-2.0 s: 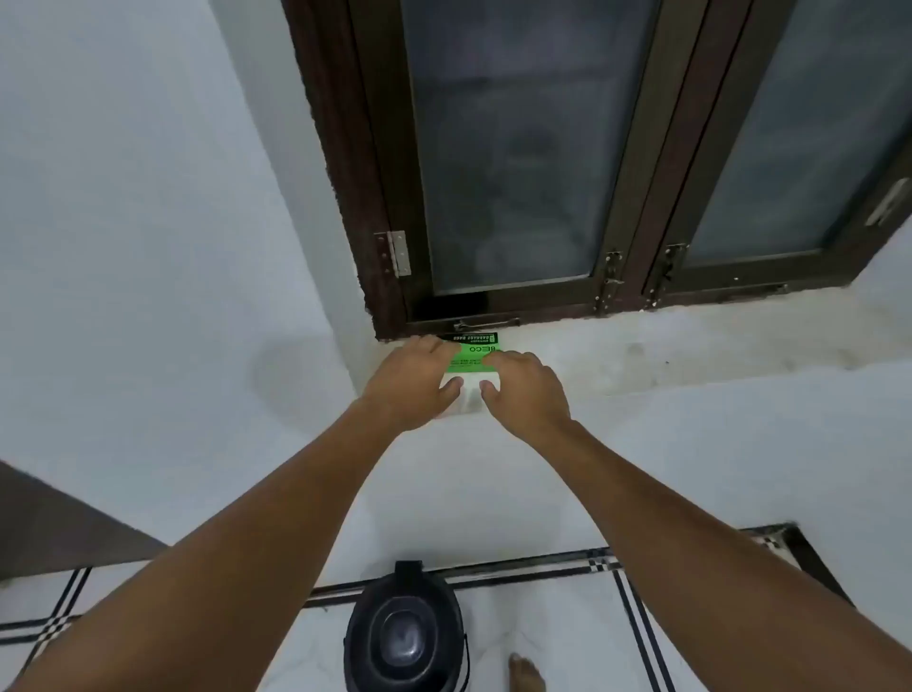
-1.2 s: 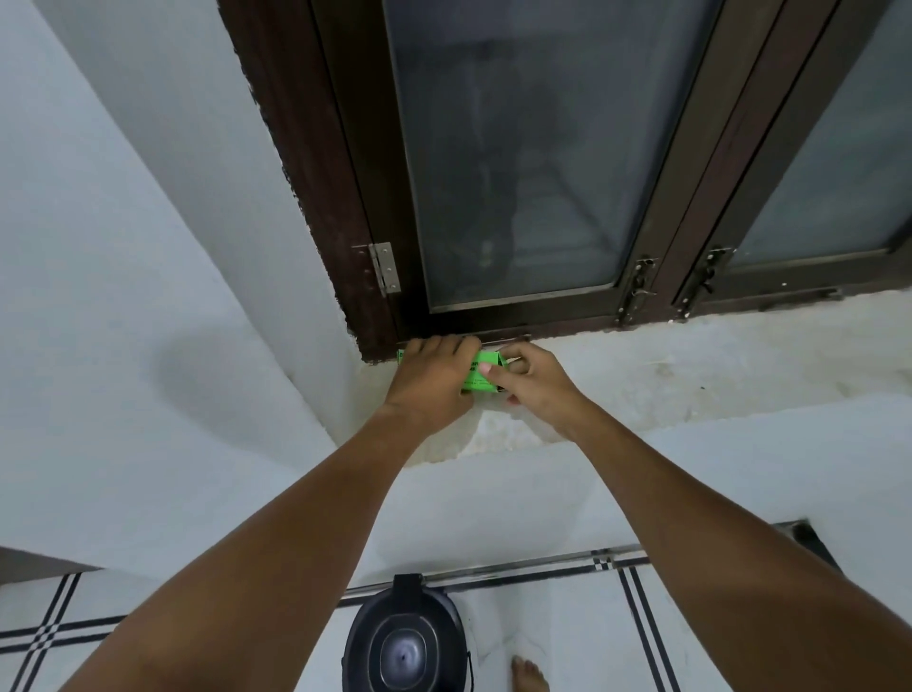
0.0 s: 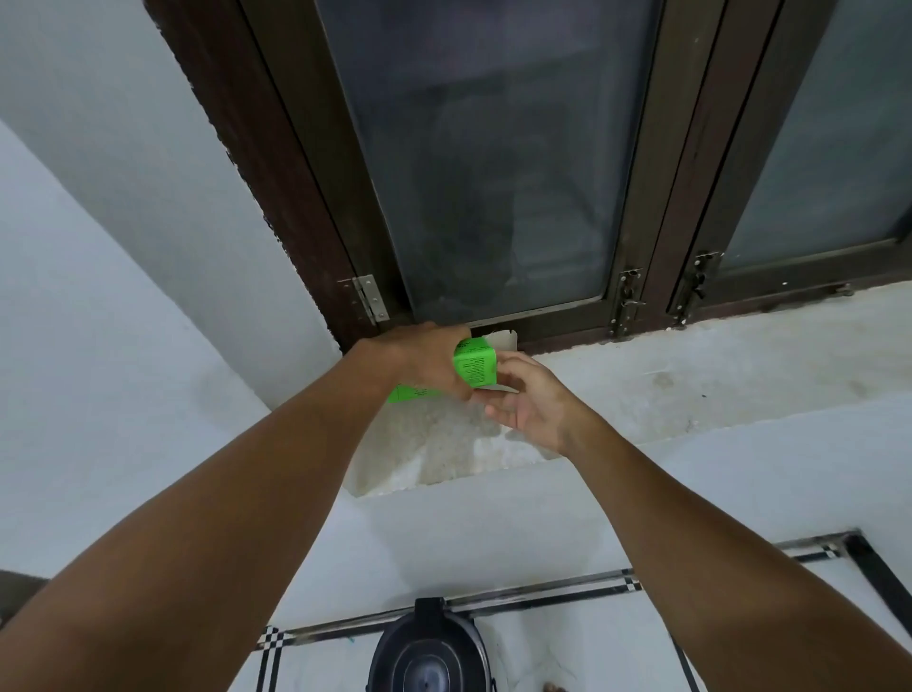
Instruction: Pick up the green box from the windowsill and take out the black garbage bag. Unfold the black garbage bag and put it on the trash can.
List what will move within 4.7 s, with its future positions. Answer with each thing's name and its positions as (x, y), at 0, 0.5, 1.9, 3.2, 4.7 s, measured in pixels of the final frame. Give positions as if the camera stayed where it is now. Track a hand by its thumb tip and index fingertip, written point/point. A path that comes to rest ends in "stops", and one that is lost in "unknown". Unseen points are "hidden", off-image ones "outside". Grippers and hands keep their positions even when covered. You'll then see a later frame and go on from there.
green and black cardboard box: (453, 371) (454, 377) (433, 372) (450, 389) (396, 434)
roll of black garbage bags: hidden hidden hidden (494, 372) (462, 363)
left hand: (478, 403)/(468, 355) (461, 408)/(463, 358) (457, 401)/(477, 349) (473, 401)/(470, 331) (497, 356)/(483, 347)
right hand: (493, 366)/(483, 357) (493, 366)/(490, 356) (480, 380)/(478, 390) (477, 358)/(485, 374) (493, 329)/(474, 344)

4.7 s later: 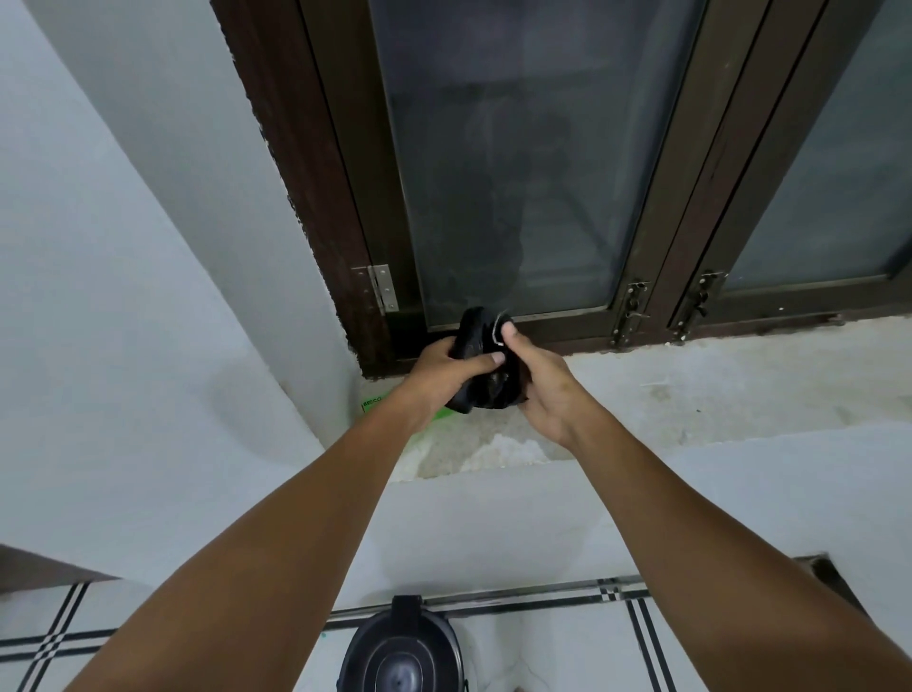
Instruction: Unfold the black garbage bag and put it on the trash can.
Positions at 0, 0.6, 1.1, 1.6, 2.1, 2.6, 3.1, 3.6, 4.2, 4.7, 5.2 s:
roll of black garbage bags: (469, 360) (444, 392) (432, 382) (439, 377) (433, 378) (424, 374) (426, 382) (433, 391) (426, 387) (418, 393) (427, 388)
black garbage bag: (503, 378) (498, 389) (495, 390) (495, 377) (492, 379) (490, 365) (497, 371) (493, 410) (499, 388) (497, 401) (501, 385)
left hand: (505, 356)/(491, 346) (473, 345)/(485, 368) (454, 332)/(471, 354) (455, 348)/(456, 349) (447, 344)/(462, 354) (450, 351)/(442, 341) (447, 339)/(453, 353) (458, 368)/(462, 353) (451, 362)/(453, 364) (436, 355)/(447, 370) (456, 361)/(450, 349)
right hand: (504, 329)/(482, 342) (519, 345)/(503, 344) (485, 361)/(486, 363) (504, 352)/(495, 345) (481, 341)/(485, 346) (494, 314)/(499, 329) (502, 362)/(501, 346) (467, 386)/(478, 379) (518, 368)/(507, 352) (484, 381)/(503, 383) (489, 370)/(484, 350)

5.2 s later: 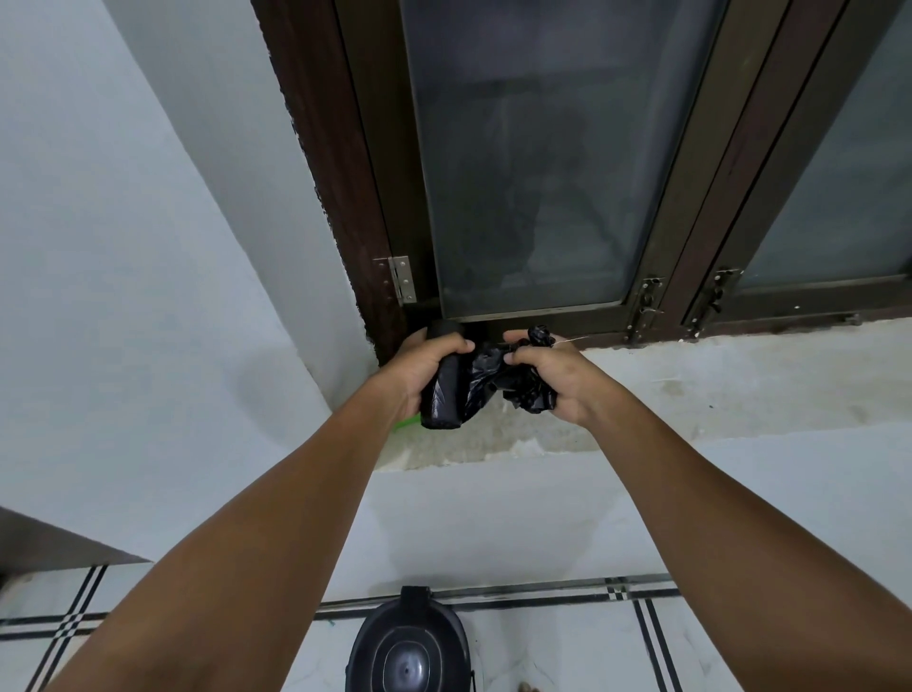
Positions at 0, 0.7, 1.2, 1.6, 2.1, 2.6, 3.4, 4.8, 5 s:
roll of black garbage bags: (443, 377) (469, 374) (477, 373) (480, 374) (473, 374) (479, 377) (470, 367) (445, 377) (459, 377)
black garbage bag: (516, 375) (526, 377) (525, 375) (521, 373) (528, 374) (515, 376) (516, 369) (525, 382) (535, 376)
left hand: (472, 351)/(466, 340) (493, 331)/(482, 331) (494, 327)/(482, 326) (492, 330)/(482, 332) (496, 336)/(496, 340) (495, 334)/(482, 338) (481, 320)/(468, 324) (447, 330)/(427, 340) (470, 330)/(455, 338)
right hand: (505, 360)/(500, 341) (498, 348)/(498, 351) (503, 347)/(507, 350) (503, 347)/(506, 350) (500, 339)/(502, 355) (499, 344)/(488, 350) (493, 318)/(476, 349) (520, 354)/(521, 374) (503, 358)/(537, 349)

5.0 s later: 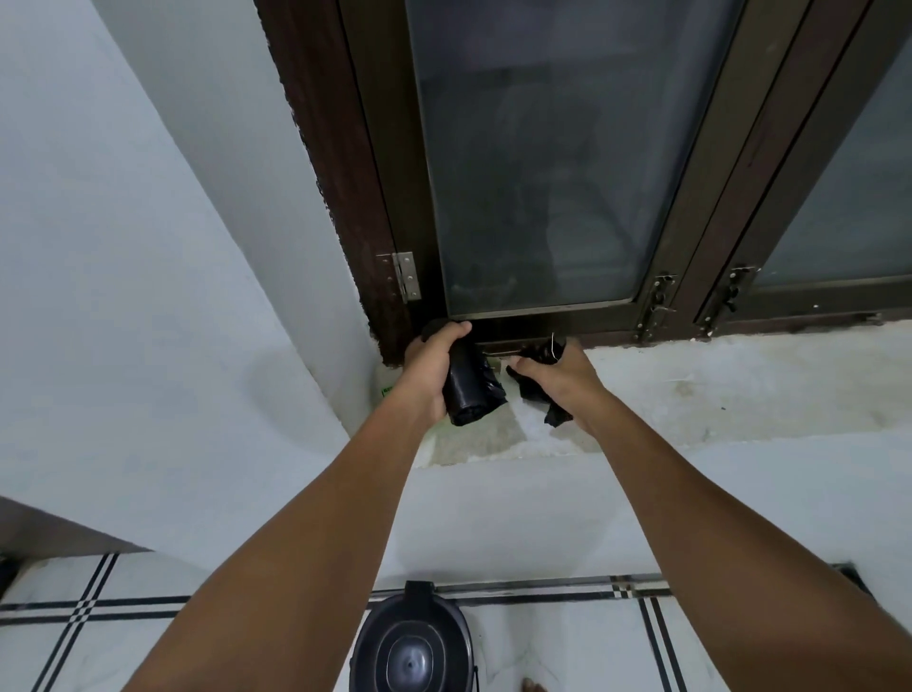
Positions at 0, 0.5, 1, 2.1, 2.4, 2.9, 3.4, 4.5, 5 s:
green and black cardboard box: (429, 390) (429, 390) (429, 390) (429, 390) (429, 390) (429, 390) (456, 387) (453, 385) (461, 382)
roll of black garbage bags: (465, 375) (475, 372) (471, 385) (474, 375) (496, 370) (501, 357) (523, 350) (518, 359) (526, 370)
left hand: (475, 327)/(460, 336) (481, 321)/(476, 334) (479, 334)/(496, 352) (491, 317)/(458, 333) (482, 331)/(484, 350) (477, 338)/(471, 344) (449, 405)/(447, 365) (477, 397)/(453, 358) (496, 409)/(481, 360)
right hand: (510, 356)/(544, 347) (535, 317)/(536, 331) (469, 350)/(487, 370) (460, 372)/(474, 347) (485, 389)/(490, 334) (498, 372)/(497, 340) (514, 356)/(512, 331) (518, 357)/(514, 337) (520, 374)/(510, 353)

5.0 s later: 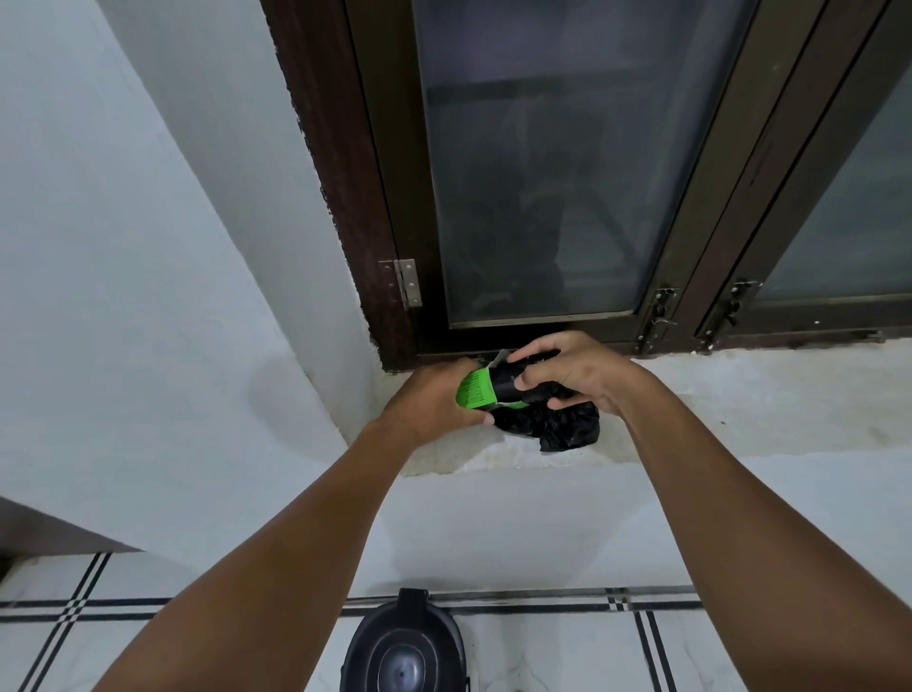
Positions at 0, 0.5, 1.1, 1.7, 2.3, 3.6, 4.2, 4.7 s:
green and black cardboard box: (459, 394) (465, 384) (466, 380) (467, 360) (467, 366) (459, 375) (448, 390) (432, 401)
roll of black garbage bags: (524, 381) (507, 363) hidden hidden hidden hidden hidden hidden
black garbage bag: (549, 419) (549, 419) (549, 419) (549, 419) (549, 419) (549, 419) (521, 416) (598, 427)
left hand: (494, 419)/(479, 369) (500, 400)/(479, 358) (483, 399)/(457, 361) (494, 379)/(454, 351) (495, 385)/(458, 330) (459, 400)/(460, 356) (443, 410)/(454, 362) (506, 392)/(501, 357)
right hand: (518, 385)/(509, 364) (505, 369)/(525, 354) (501, 358)/(487, 351) (498, 329)/(506, 314) (483, 332)/(475, 328) (493, 364)/(495, 356) (504, 384)/(503, 363) (595, 371)/(592, 383)

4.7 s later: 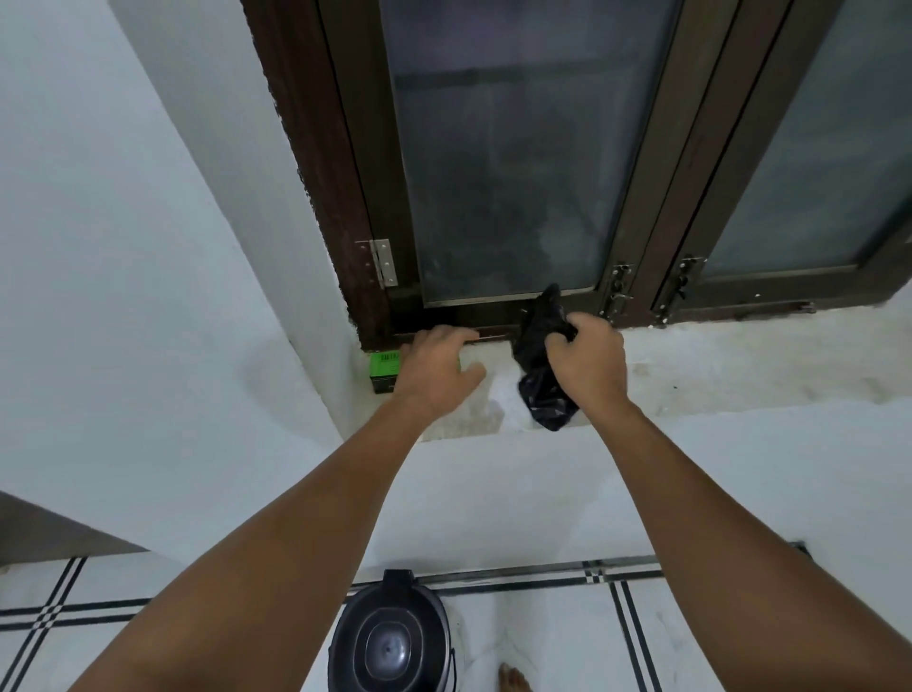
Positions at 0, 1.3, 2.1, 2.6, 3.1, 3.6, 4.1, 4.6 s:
black garbage bag: (546, 361) outside outside outside (308, 629) outside outside outside
left hand: (480, 363)/(475, 331) outside outside (263, 663)/(263, 690) (239, 690)/outside outside outside outside
right hand: (560, 338)/(557, 348) outside outside (377, 673)/outside outside outside outside outside

